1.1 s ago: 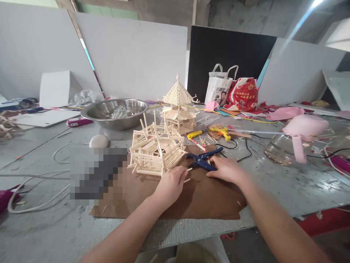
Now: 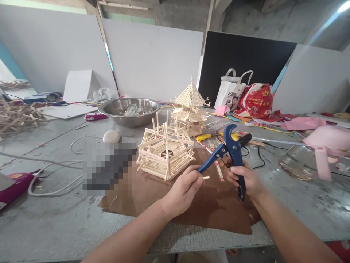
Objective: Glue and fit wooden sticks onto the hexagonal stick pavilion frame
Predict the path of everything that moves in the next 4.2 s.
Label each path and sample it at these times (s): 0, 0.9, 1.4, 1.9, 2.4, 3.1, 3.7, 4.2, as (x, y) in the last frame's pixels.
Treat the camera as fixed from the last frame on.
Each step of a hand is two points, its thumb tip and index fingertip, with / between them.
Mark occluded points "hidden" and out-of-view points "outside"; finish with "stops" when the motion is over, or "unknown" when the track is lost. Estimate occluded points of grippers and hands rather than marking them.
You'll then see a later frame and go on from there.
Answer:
blue ratchet cutter: (232, 148) (214, 169) (211, 176) stops
short wooden stick: (205, 178) (199, 171) (203, 177) (203, 177) (204, 177) (204, 179) (203, 178) (197, 177)
left hand: (201, 178)/(203, 188) (199, 173)/(199, 184) (202, 179)/(199, 192) (202, 179)/(199, 194) (202, 180)/(198, 196) (202, 180)/(200, 195) (203, 181)/(199, 196) (203, 180)/(199, 192)
right hand: (229, 169)/(222, 165) (215, 179)/(212, 160) (212, 186)/(207, 166) (212, 185)/(207, 167) (212, 186)/(207, 168) (217, 181)/(208, 167) (215, 182)/(211, 170) (215, 182)/(210, 172)

